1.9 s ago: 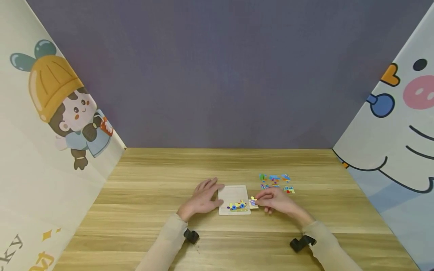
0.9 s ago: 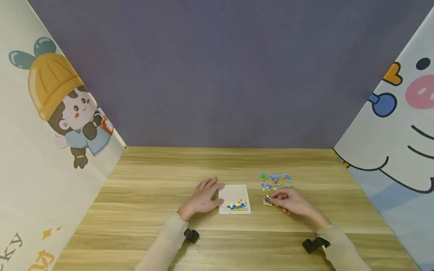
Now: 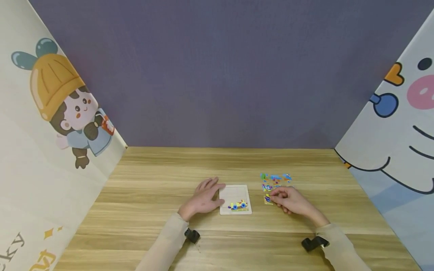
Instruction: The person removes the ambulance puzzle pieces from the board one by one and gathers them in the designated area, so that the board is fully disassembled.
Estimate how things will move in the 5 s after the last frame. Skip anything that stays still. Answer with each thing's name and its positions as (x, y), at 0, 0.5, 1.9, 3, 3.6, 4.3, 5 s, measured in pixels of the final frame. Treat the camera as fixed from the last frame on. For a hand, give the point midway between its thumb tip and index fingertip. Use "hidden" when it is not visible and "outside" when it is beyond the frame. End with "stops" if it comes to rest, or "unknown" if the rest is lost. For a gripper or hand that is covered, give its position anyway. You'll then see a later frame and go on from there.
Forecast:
right hand: (273, 200) (270, 199) (244, 202) (233, 208) stops

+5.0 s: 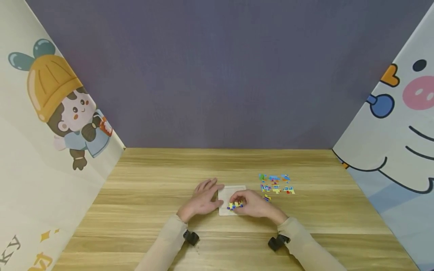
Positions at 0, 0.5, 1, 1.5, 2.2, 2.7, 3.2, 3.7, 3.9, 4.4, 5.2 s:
wide yellow puzzle piece with a blue wheel: (235, 205) (234, 206) (235, 205) (238, 204) (244, 204) (250, 203) (258, 202) (266, 202) (270, 201) (281, 200) (281, 200)
right hand: (234, 210) (234, 210) (235, 209) (239, 209) (245, 209) (252, 208) (259, 205) (268, 204) (271, 204) (282, 202) (285, 203)

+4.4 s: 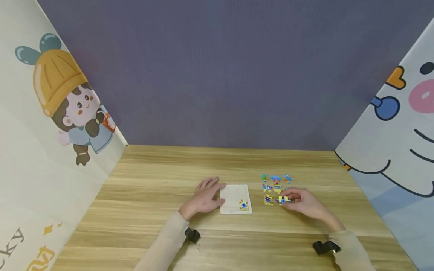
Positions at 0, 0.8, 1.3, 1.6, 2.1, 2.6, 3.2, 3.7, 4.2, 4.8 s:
right hand: (284, 203) (286, 203) (285, 204) (285, 204) (280, 201) (267, 201) (253, 205) (246, 207) stops

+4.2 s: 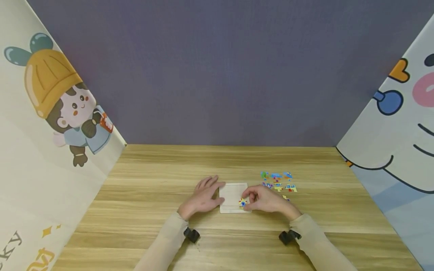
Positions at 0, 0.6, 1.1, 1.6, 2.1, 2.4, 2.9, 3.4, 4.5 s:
yellow corner puzzle piece with a blue wheel and red dot: (243, 203) (243, 203) (244, 202) (242, 203) (242, 202) (243, 203) (246, 200) (250, 200) (265, 200)
right hand: (245, 206) (244, 206) (245, 205) (244, 206) (244, 206) (244, 206) (249, 203) (253, 203) (268, 202)

